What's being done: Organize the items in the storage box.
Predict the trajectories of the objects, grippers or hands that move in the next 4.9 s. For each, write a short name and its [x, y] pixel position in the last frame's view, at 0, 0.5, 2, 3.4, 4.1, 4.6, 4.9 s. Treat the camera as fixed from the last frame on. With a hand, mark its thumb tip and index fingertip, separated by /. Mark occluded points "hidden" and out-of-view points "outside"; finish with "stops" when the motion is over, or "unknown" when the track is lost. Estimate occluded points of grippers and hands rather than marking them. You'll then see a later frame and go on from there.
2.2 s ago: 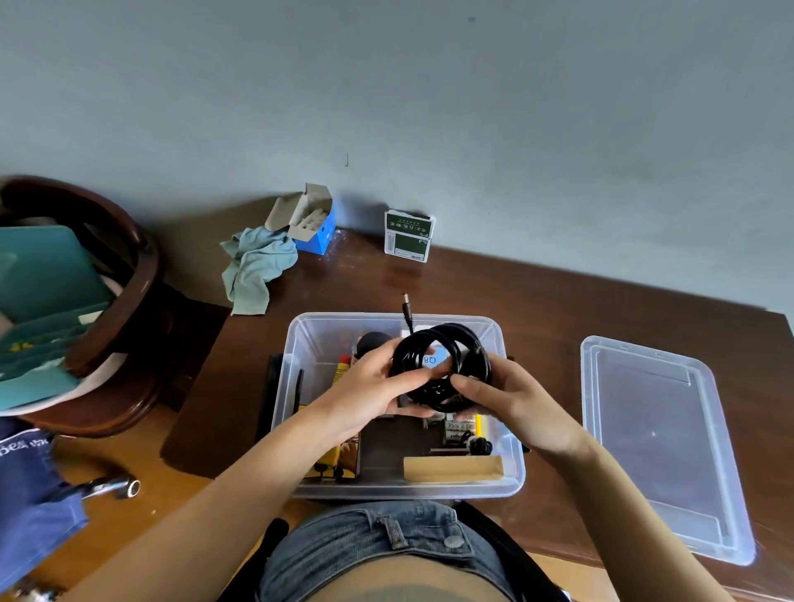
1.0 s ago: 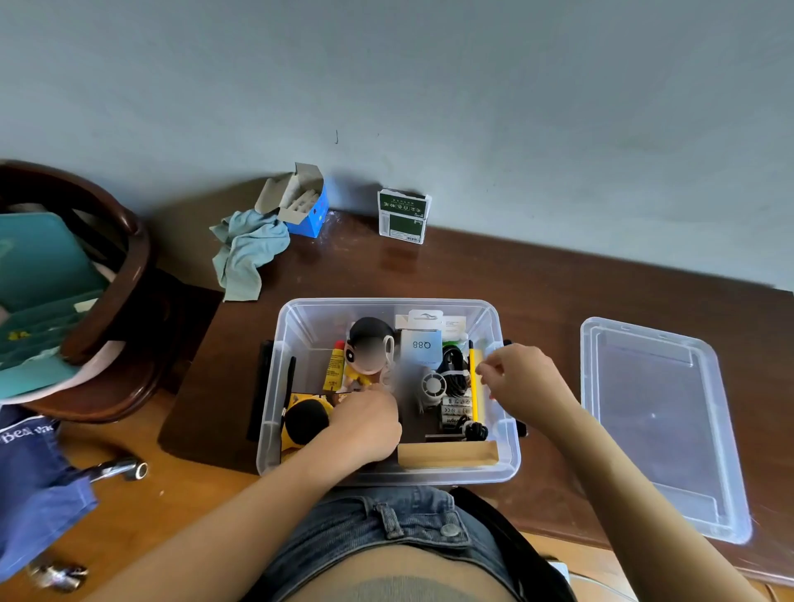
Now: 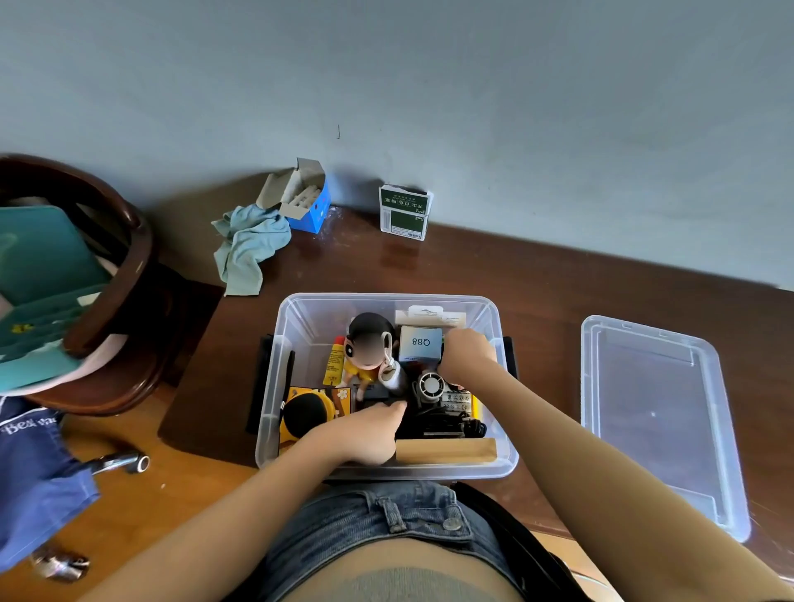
black cable bundle with grey tie: [459, 358] [472, 363] [496, 371] [410, 371] [368, 355] [335, 343] [318, 345]
small black cable bundle with white band: [471, 427] [471, 427] [471, 427] [471, 427] [467, 425] [442, 381] [366, 424]
left hand: [382, 435]/[404, 399] [383, 421]/[399, 391] [381, 408]/[392, 397] [429, 339]/[436, 354] [378, 323]/[384, 326] [344, 313]/[352, 311] [326, 313]/[334, 315]
right hand: [447, 362]/[447, 356] [464, 357]/[487, 371] [492, 367]/[498, 387] [418, 361]/[413, 372] [480, 408]/[459, 410] [447, 369]/[434, 363] [377, 401]/[371, 387]

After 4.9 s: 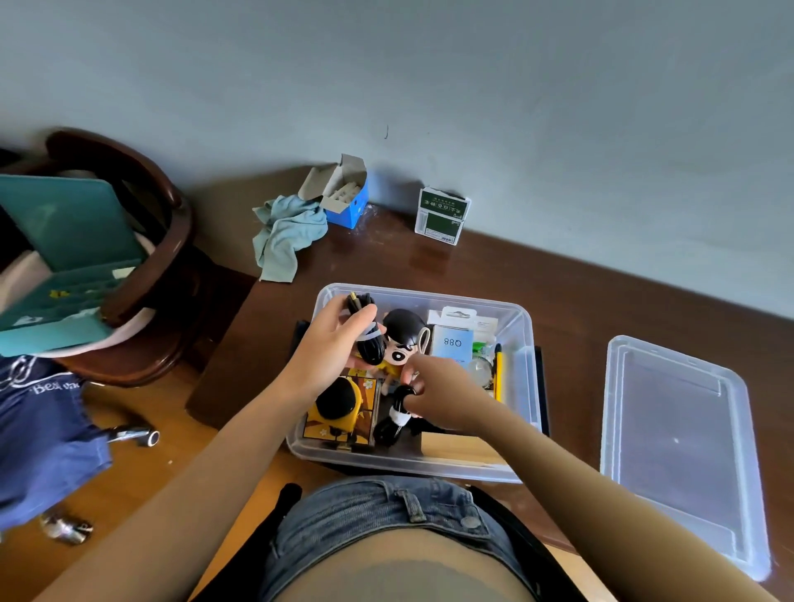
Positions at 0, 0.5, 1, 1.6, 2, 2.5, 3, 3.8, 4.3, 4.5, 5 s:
black cable bundle with grey tie: [367, 331] [372, 332] [369, 335] [368, 337] [374, 344] [423, 360] [391, 425] stops
left hand: [370, 304]/[378, 306] [375, 306]/[384, 306] [374, 309]/[379, 307] [373, 310]/[379, 308] [383, 320]/[382, 317] [412, 327]/[431, 340] [354, 338]/[374, 337] [362, 345]/[378, 342] [359, 349]/[377, 346] [358, 353]/[377, 352] [358, 363]/[372, 358]
right hand: [407, 395]/[401, 381] [396, 389]/[373, 372] [398, 396]/[390, 392] [403, 401]/[395, 392] [395, 391]/[384, 389] [413, 349]/[419, 328] [389, 395]/[391, 383] [412, 403]/[407, 403] [410, 383]/[391, 381] [439, 373]/[419, 378] [410, 397]/[391, 397]

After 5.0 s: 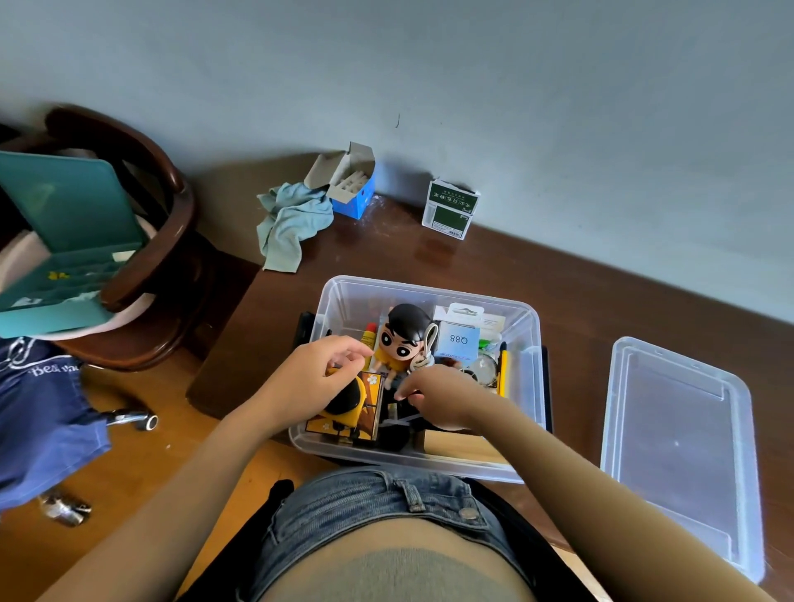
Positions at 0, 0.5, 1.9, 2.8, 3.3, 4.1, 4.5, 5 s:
yellow glue tube with red cap: [368, 336] [368, 336] hidden hidden [411, 308] [529, 377] [519, 426] [505, 434]
small white gadget with cord: [424, 356] [424, 356] [424, 356] [424, 356] [424, 356] [457, 358] [457, 364] [469, 362]
left hand: [364, 359]/[378, 354] [370, 344]/[387, 341] [392, 337]/[380, 351] [369, 331]/[375, 333] [396, 299]/[400, 292] [467, 320]/[468, 313] [468, 321]/[463, 320] [462, 365]/[472, 346]
right hand: [414, 393]/[395, 393] [481, 357]/[475, 369] [501, 395]/[494, 385] [492, 385]/[489, 381] [522, 370]/[513, 382] [531, 340]/[535, 364] [510, 376]/[512, 373] [484, 382]/[503, 381]

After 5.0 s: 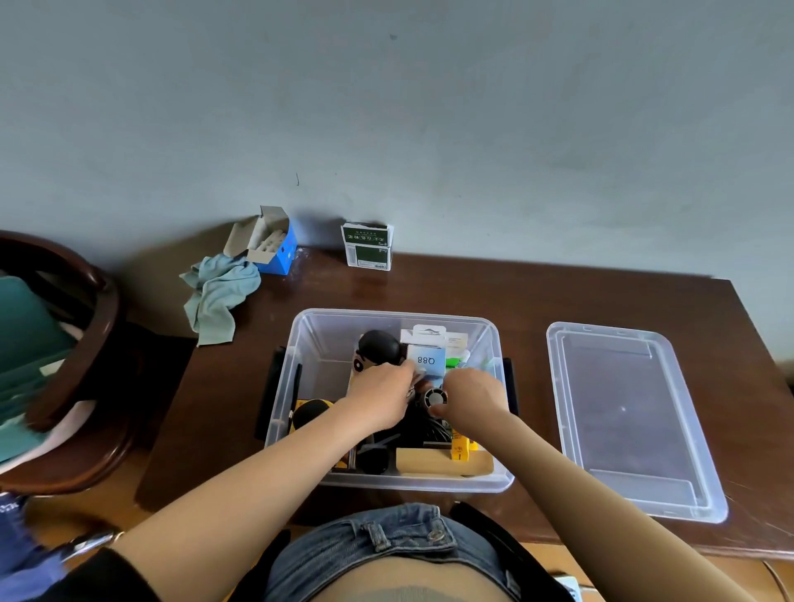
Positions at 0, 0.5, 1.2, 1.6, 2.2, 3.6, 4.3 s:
yellow glue tube with red cap: [460, 446] [457, 446] [463, 443] [461, 436] [433, 404] [439, 402] [453, 431]
left hand: [404, 390]/[411, 369] [409, 382]/[395, 367] [412, 390]/[393, 397] [412, 391]/[393, 398] [406, 385]/[392, 401] [396, 359]/[350, 347] [397, 367]/[361, 334]
right hand: [430, 400]/[448, 395] [426, 394]/[446, 393] [424, 401]/[453, 399] [433, 392]/[455, 400] [423, 362]/[445, 380] [433, 361]/[448, 372] [443, 385]/[462, 395]

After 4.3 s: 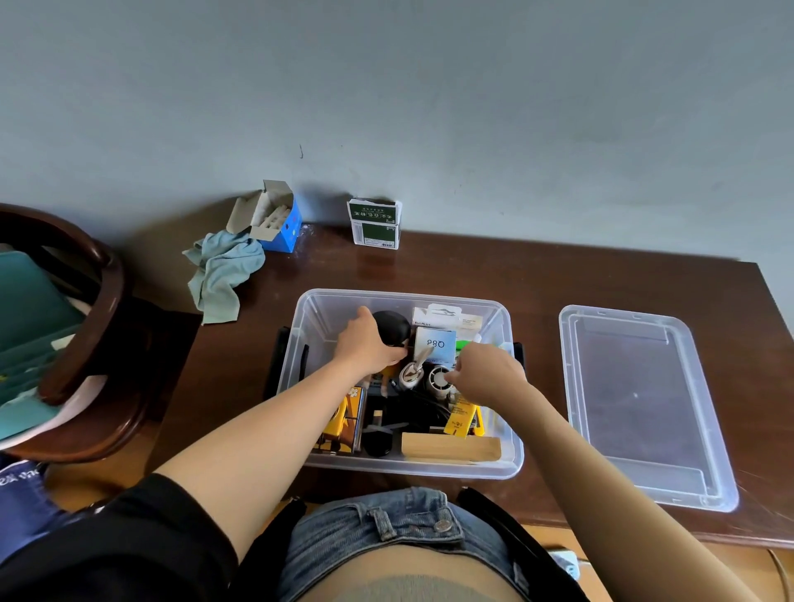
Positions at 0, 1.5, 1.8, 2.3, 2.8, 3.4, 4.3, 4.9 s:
yellow glue tube with red cap: [460, 416] [457, 402] [452, 399] [467, 406] [439, 386] [453, 361] [321, 321] [317, 331]
black-haired cartoon doll: [388, 338] [383, 356] stops
left hand: [404, 350]/[367, 315] [402, 342]/[382, 348] [399, 324]/[370, 343] [367, 332]/[367, 348] [362, 345]/[369, 358] [429, 317]/[425, 325] [318, 325]/[333, 327] [320, 340]/[327, 343]
right hand: [451, 369]/[470, 380] [444, 355]/[461, 363] [439, 358]/[454, 374] [463, 358]/[471, 367] [443, 351]/[456, 370] [453, 326]/[451, 338] [464, 362]/[461, 358] [477, 374]/[474, 381]

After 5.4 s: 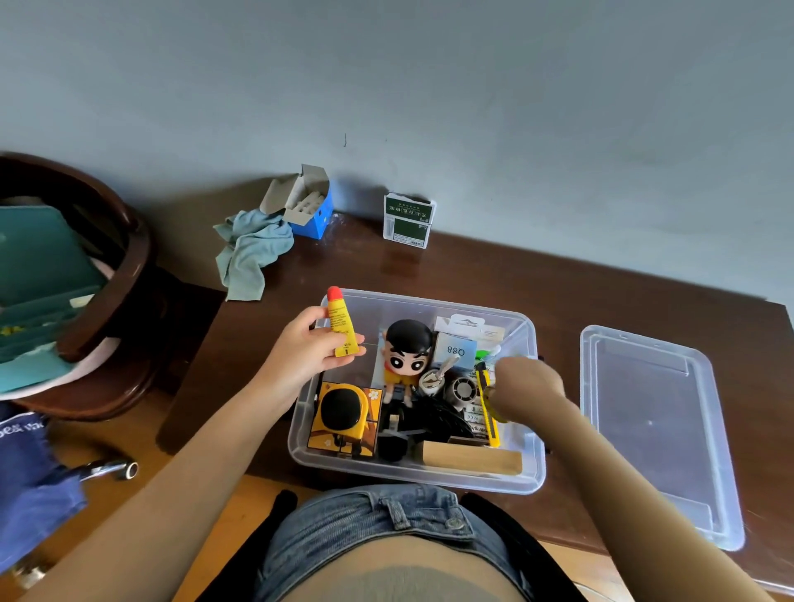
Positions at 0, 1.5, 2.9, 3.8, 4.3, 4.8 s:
yellow glue tube with red cap: [341, 323] [364, 366] [349, 369] [338, 364] stops
round tin with yellow label: hidden [456, 373] [457, 377] [395, 314] [375, 314] hidden
left hand: [347, 334]/[345, 314] [355, 365]/[357, 354] [364, 332]/[365, 339] [384, 323]/[389, 322] [311, 297]/[320, 290] [325, 328]/[318, 315]
right hand: [506, 388]/[508, 393] [455, 368]/[480, 387] [457, 376]/[475, 391] [389, 322]/[391, 294] [361, 332]/[374, 297] [352, 361]/[351, 347]

